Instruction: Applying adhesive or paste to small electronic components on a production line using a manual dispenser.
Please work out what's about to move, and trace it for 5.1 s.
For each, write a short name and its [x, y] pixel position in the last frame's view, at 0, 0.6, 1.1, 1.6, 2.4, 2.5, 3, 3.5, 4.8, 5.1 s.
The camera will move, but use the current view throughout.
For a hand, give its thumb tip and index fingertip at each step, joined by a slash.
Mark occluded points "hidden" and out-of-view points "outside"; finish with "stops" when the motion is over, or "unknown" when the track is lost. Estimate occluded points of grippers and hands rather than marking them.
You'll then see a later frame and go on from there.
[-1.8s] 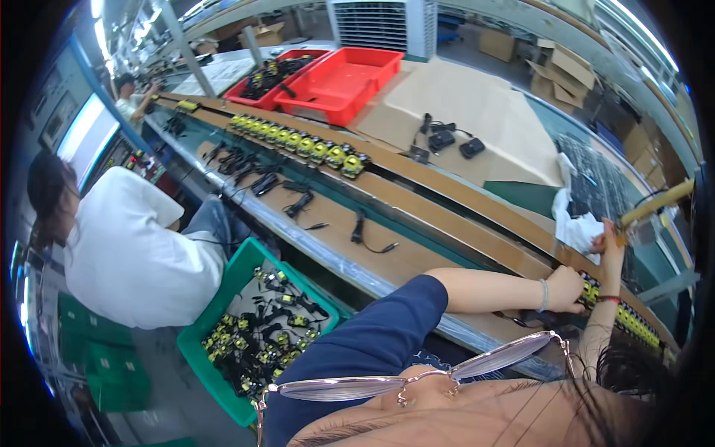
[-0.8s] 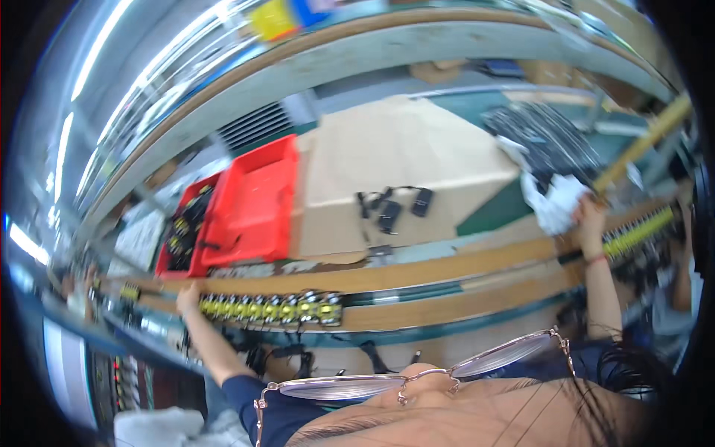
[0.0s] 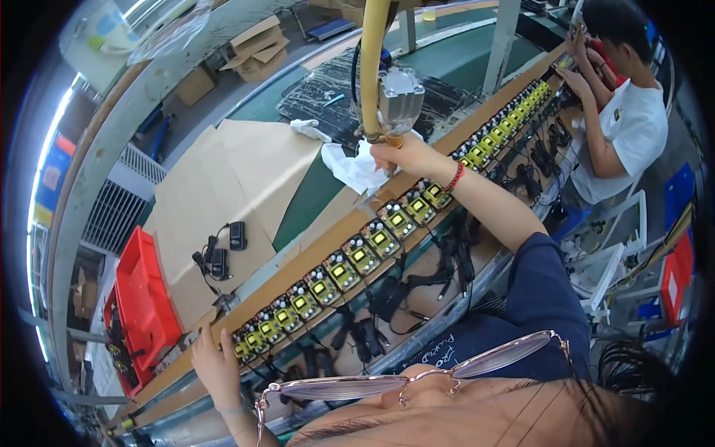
brass glue dispenser with yellow hose: [391, 117] [420, 113] [412, 125] [412, 120] [417, 119] [417, 120] [390, 133] [376, 143] [403, 137] [403, 134]
left hand: [223, 331]/[207, 322] [220, 394]/[241, 395] [189, 389]/[207, 387] [150, 378]/[161, 371] [423, 330]/[449, 337] [421, 333]/[445, 340] [402, 364]/[420, 365] [391, 368]/[415, 371] [392, 366]/[422, 364] [398, 365]/[415, 366]
right hand: [369, 144]/[364, 140] [450, 118]/[379, 137] [426, 123]/[389, 154] [435, 113]/[396, 149] [440, 113]/[394, 142] [440, 114]/[393, 142] [427, 124]/[362, 154] [401, 139]/[349, 157] [439, 137]/[373, 160] [436, 126]/[368, 138]

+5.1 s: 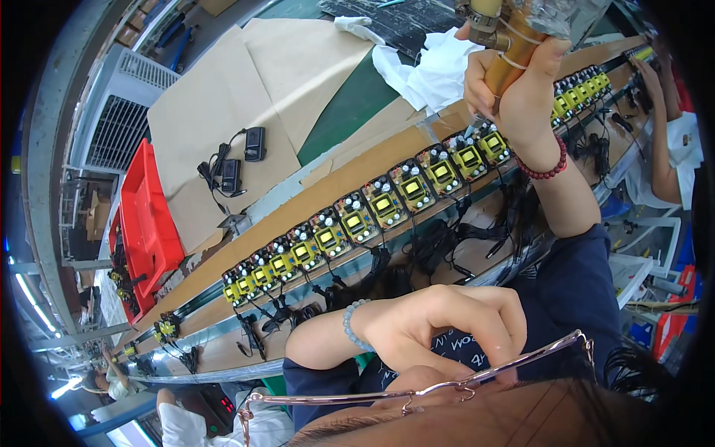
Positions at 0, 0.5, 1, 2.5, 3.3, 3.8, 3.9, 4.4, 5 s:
brass glue dispenser with yellow hose: [518, 47] [531, 55] [528, 50] [503, 51] [494, 46] [460, 61] [460, 71] [462, 70] [474, 72]
row of yellow circuit boards with cables: [343, 230] [343, 230] [347, 215] [352, 220] [336, 228] [335, 231] [335, 230] [340, 229] [345, 228]
left hand: [464, 385]/[482, 386] [231, 274]/[219, 260] [227, 281]/[223, 268] [231, 281]/[226, 270] [247, 277]/[235, 264] stops
right hand: [577, 54]/[457, 40] [587, 72]/[463, 37] [606, 90]/[405, 28] [583, 78]/[427, 46] [566, 71]/[403, 45] [519, 82]/[393, 73] [520, 89]/[399, 90] [528, 86]/[417, 99] [541, 90]/[429, 101]

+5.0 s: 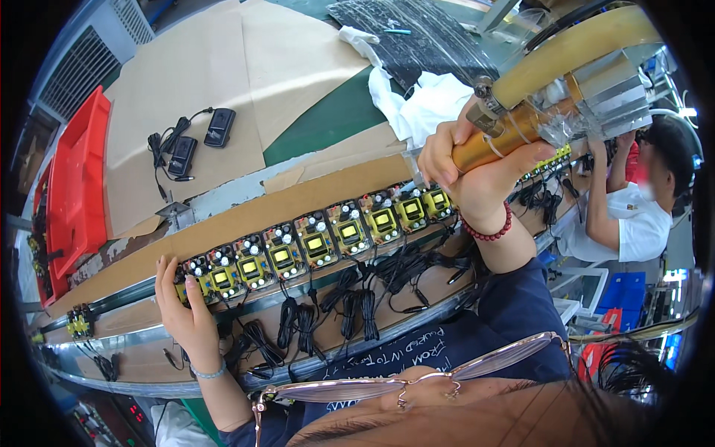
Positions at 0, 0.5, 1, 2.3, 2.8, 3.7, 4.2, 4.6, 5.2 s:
brass glue dispenser with yellow hose: [516, 127] [529, 124] [523, 137] [501, 189] [528, 182] [523, 174] [568, 129] [554, 95] [548, 93]
row of yellow circuit boards with cables: [315, 242] [314, 244] [332, 223] [300, 241] [319, 237] [317, 243] [318, 218] [392, 201] [407, 201]
left hand: [185, 279]/[174, 260] [186, 280]/[174, 262] [191, 261]/[182, 249] [391, 243]/[388, 207] [428, 227]/[422, 190] [403, 228]/[409, 176] [142, 242]/[174, 216] [224, 208]/[274, 202] [254, 219]/[293, 223]
right hand: [565, 158]/[459, 136] [579, 156]/[453, 102] [574, 164]/[451, 117] [552, 220]/[420, 177] [566, 191]/[472, 170] [563, 189]/[460, 155] [609, 152]/[509, 92] [586, 113]/[499, 88] [569, 114]/[507, 107]

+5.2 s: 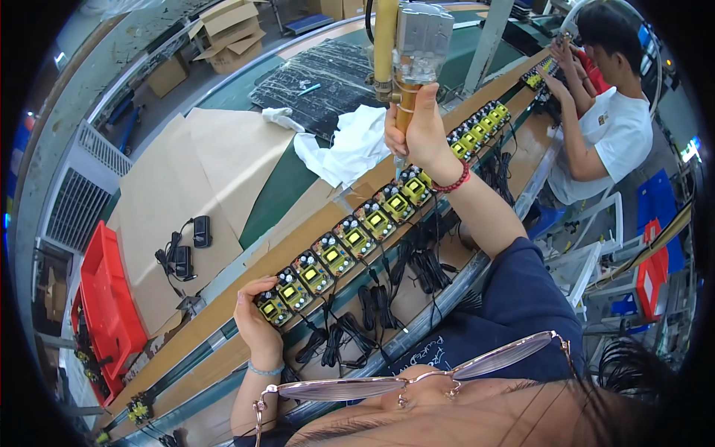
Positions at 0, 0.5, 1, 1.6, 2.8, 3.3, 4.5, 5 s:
brass glue dispenser with yellow hose: [412, 80] [417, 82] [424, 73] [421, 85] [415, 90] [417, 86] [395, 101] [390, 99]
row of yellow circuit boards with cables: [360, 235] [360, 234] [361, 233] [361, 231] [371, 224] stops
right hand: [436, 86]/[391, 115] [440, 83]/[396, 112] [451, 74]/[388, 91] [446, 90]/[398, 128] [448, 87]/[393, 116] [449, 82]/[395, 110] [428, 102]/[363, 131] [418, 100]/[369, 133]

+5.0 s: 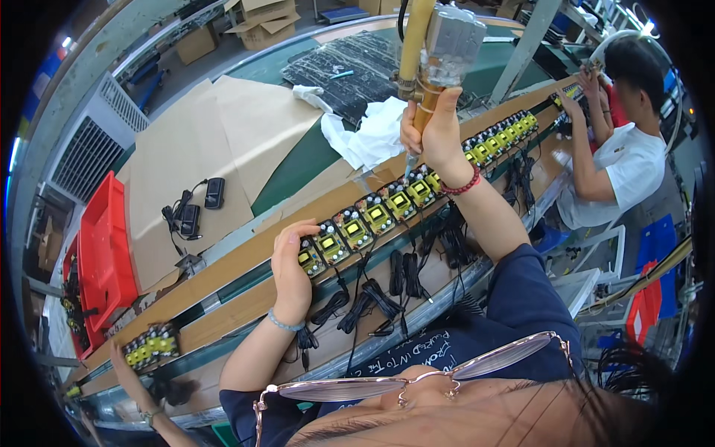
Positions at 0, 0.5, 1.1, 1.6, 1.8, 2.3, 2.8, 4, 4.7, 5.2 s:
brass glue dispenser with yellow hose: [435, 85] [438, 86] [449, 85] [416, 101] [414, 99] [417, 103] [429, 104] [393, 113] [405, 112] [394, 114]
right hand: [461, 88]/[408, 115] [468, 86]/[405, 104] [476, 88]/[405, 95] [449, 101]/[390, 124] [451, 97]/[390, 122] [455, 94]/[393, 114] [468, 100]/[399, 114] [433, 106]/[372, 132] [443, 107]/[382, 132] [432, 108]/[353, 122]

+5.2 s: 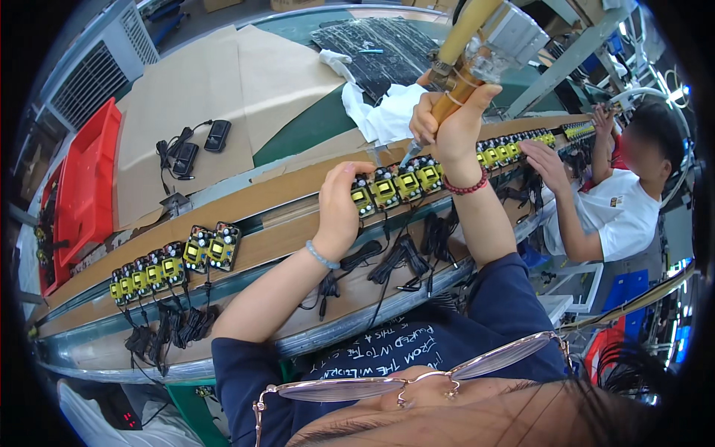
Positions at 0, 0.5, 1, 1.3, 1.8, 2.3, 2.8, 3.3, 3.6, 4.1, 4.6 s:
brass glue dispenser with yellow hose: [465, 85] [454, 89] [456, 88] [472, 91] [463, 77] [466, 83] [447, 84] [449, 82] [461, 76] [459, 95] [450, 87]
row of yellow circuit boards with cables: [444, 173] [438, 173] [438, 172] [449, 174] [447, 175] [461, 165] [450, 170] [446, 169] [446, 168] [446, 173] [455, 166]
left hand: [346, 169]/[368, 174] [353, 168]/[373, 174] [351, 169]/[372, 174] [353, 172]/[369, 175] [354, 176]/[357, 157] [360, 163]/[386, 153] [360, 166]/[381, 152] [357, 166]/[378, 153] [355, 166]/[376, 153] [374, 192]/[364, 171] [412, 238]/[401, 191]
right hand: [504, 90]/[418, 82] [493, 95]/[423, 102] [492, 88]/[417, 88] [498, 97]/[432, 108] [431, 81]/[429, 73] [500, 92]/[418, 88] [481, 88]/[414, 110] [483, 88]/[418, 100] [492, 83]/[423, 95] [494, 102]/[427, 108] [487, 93]/[401, 90]

